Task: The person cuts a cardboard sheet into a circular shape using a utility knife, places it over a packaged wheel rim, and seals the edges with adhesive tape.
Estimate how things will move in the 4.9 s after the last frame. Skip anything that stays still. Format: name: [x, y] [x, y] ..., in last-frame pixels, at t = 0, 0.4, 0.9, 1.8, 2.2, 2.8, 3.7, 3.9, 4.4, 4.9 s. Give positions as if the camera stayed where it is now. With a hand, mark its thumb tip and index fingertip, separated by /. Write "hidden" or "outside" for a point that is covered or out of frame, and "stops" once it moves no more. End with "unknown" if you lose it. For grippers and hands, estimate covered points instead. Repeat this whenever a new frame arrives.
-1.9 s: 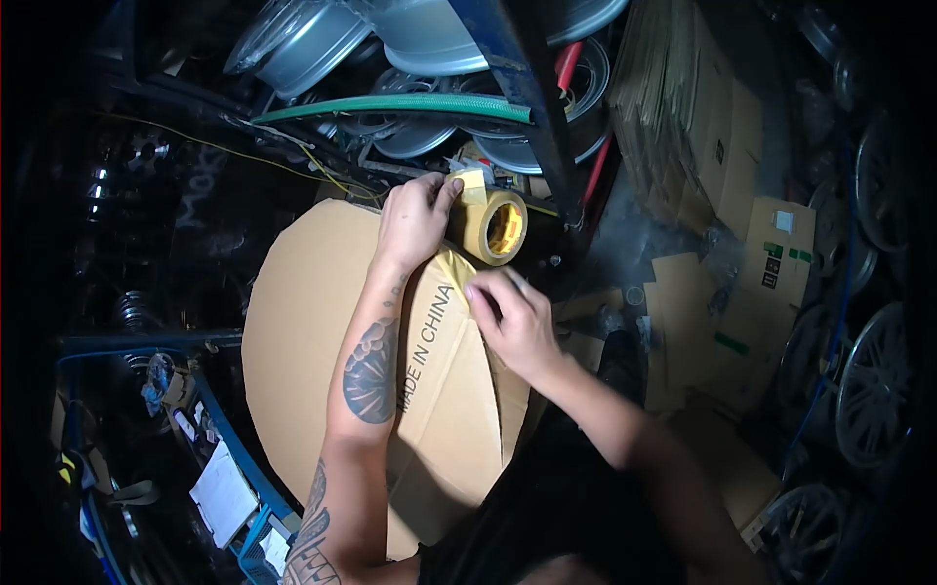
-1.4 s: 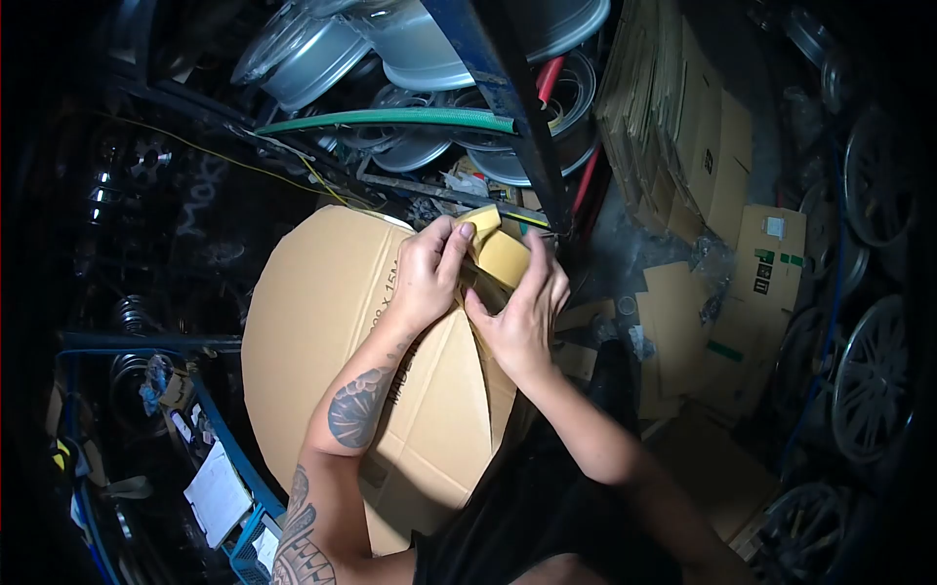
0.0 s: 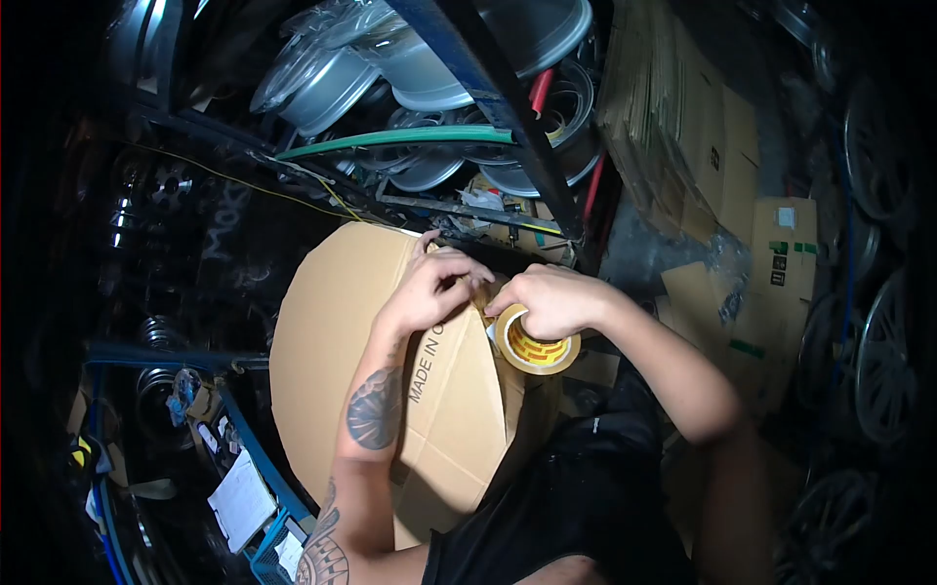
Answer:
roll of tan packing tape: [537, 339] [555, 381] [550, 400] [542, 487] [533, 489] [525, 510] [521, 512] [516, 524] [527, 529] [575, 519]
left hand: [473, 286]/[481, 280] [482, 277]/[473, 291] [510, 329]/[490, 342] [533, 331]/[512, 341] [538, 357]/[513, 363] [515, 412]/[492, 410] [501, 524]/[446, 523] [497, 531]/[449, 512] [508, 540]/[453, 518] [556, 530]/[513, 502]
right hand: [537, 317]/[493, 311] [559, 359]/[520, 334] [553, 372]/[523, 347] [561, 469]/[542, 418] [548, 478]/[525, 418] [542, 494]/[505, 448] [544, 297]/[548, 311] [516, 283]/[509, 300] [492, 273]/[475, 294] [581, 251]/[581, 268]

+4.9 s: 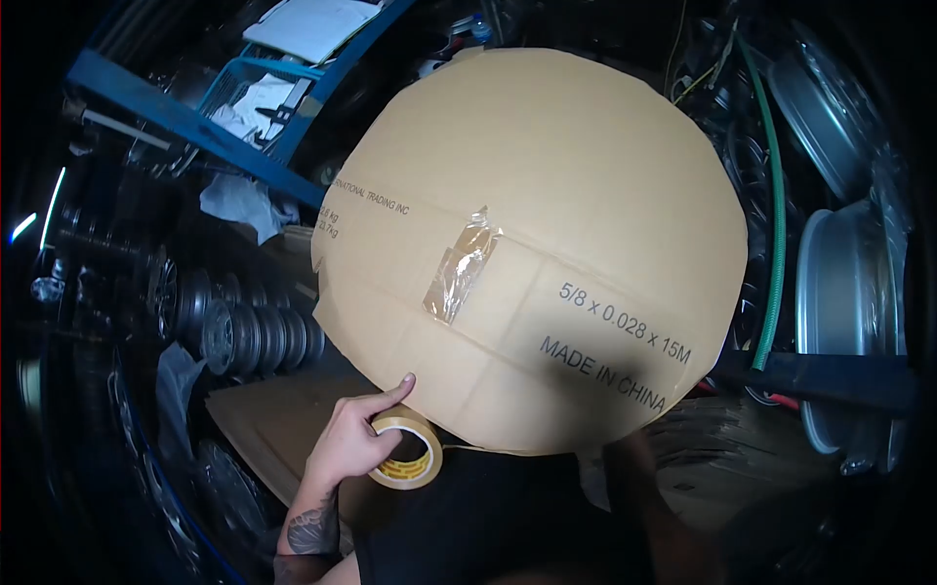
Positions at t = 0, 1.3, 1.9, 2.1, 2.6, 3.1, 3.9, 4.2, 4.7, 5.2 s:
roll of tan packing tape: [403, 449] [343, 395] [307, 281] [299, 269] [320, 128] [428, 73] [366, 22] [456, 27] [469, 45] [487, 20]
left hand: [387, 432]/[408, 379] [325, 384]/[326, 352] [297, 289]/[288, 297] [293, 278]/[289, 287] [339, 232]/[335, 220] [360, 159]/[344, 150] [368, 145]/[330, 124] [370, 151]/[350, 127] [374, 142]/[371, 126] [385, 130]/[380, 125]
right hand: [637, 372]/[621, 365] [325, 300]/[339, 286] [319, 274]/[316, 249] [314, 261]/[308, 233] [313, 130]/[299, 140] [422, 66]/[405, 69] [351, 20]/[342, 16] [438, 17]/[422, 18] [458, 38]/[455, 26] [486, 14]/[471, 9]

